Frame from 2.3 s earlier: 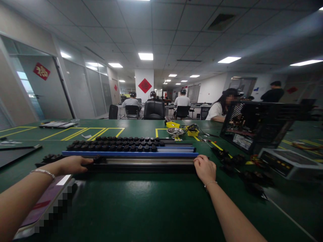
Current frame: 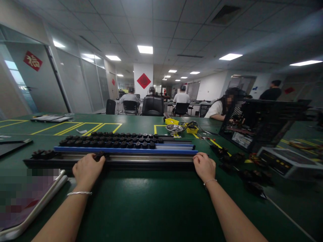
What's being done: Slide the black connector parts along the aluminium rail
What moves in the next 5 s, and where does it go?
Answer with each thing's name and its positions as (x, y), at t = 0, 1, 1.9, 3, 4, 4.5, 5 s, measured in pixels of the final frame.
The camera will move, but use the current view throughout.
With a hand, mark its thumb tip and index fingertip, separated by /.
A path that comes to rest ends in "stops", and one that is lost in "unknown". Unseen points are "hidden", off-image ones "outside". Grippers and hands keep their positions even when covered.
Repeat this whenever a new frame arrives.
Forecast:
black plastic connector part: (101, 157) (104, 156) (108, 156) (111, 156) (114, 155) (116, 155) (117, 155)
left hand: (104, 155)/(97, 157) (107, 157)/(102, 156) (109, 157)/(103, 156) (110, 157)/(106, 156) (111, 159)/(111, 156) (113, 159)/(113, 157) (114, 159)/(115, 157)

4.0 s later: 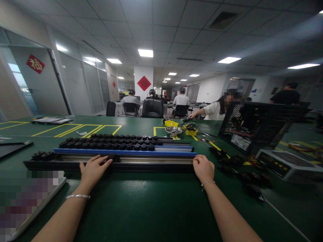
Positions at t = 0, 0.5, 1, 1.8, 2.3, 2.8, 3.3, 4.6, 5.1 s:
black plastic connector part: (113, 157) (115, 157) (116, 157) (118, 157) (119, 157) (120, 158) (120, 158) (123, 158) (123, 158)
left hand: (110, 160)/(110, 158) (112, 161)/(112, 158) (113, 161)/(114, 159) (114, 161)/(114, 158) (115, 161)/(114, 158) (115, 162)/(115, 158) (116, 162)/(116, 158) (118, 163)/(119, 158) unknown

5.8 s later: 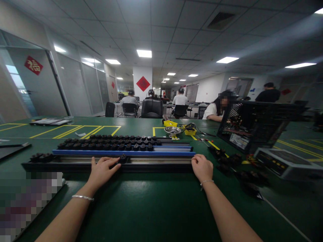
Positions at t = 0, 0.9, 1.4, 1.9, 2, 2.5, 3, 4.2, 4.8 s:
black plastic connector part: (124, 159) (125, 159) (126, 159) (127, 159) (127, 159) (128, 159) (129, 159) stops
left hand: (120, 164)/(120, 159) (121, 165)/(121, 159) (123, 165)/(122, 159) (124, 166)/(124, 159) (124, 166)/(124, 159) (125, 166)/(124, 159) (125, 166)/(125, 159) stops

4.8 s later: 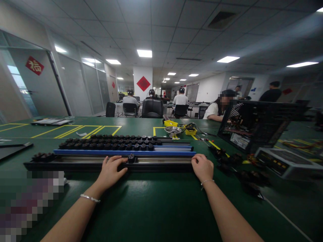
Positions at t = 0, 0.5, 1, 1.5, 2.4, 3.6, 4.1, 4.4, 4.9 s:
black plastic connector part: (132, 158) (133, 158) (134, 158) (136, 158) (137, 158) (139, 158) (141, 158) (141, 158) (143, 158)
left hand: (126, 168)/(127, 160) (127, 169)/(128, 160) (127, 171)/(130, 161) (129, 171)/(132, 161) (130, 173)/(133, 160) (132, 173)/(135, 161) (134, 173)/(137, 161) (135, 173)/(137, 161) (137, 174)/(140, 161)

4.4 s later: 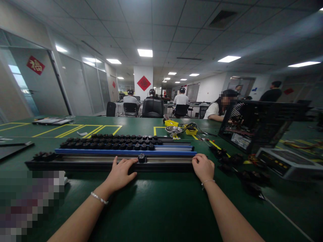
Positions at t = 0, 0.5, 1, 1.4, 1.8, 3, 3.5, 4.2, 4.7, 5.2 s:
black plastic connector part: (142, 158) (144, 158) (145, 158) (146, 159) (147, 159) (149, 159) (150, 159) (153, 159) (155, 159) (156, 158)
left hand: (135, 173)/(138, 160) (138, 173)/(141, 160) (139, 173)/(141, 160) (139, 173)/(142, 160) (140, 173)/(144, 161) stops
right hand: (196, 160)/(192, 161) (196, 160)/(192, 161) (196, 160)/(192, 161) (180, 162)/(177, 160) (160, 174)/(154, 162) (158, 175)/(152, 162) (158, 173)/(153, 162) (160, 171)/(155, 163) (161, 169)/(156, 163) (162, 169)/(158, 163)

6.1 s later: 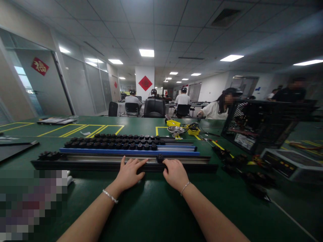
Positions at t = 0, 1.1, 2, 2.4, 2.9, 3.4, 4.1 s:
black plastic connector part: (160, 159) (163, 158) (166, 158) (166, 158) (168, 159) (168, 158) (173, 159)
right hand: (166, 169)/(163, 165) (169, 167)/(166, 165) (172, 166)/(169, 165) (173, 166)/(169, 165) (175, 166)/(171, 165) (175, 166)/(172, 165) (173, 162)/(176, 166)

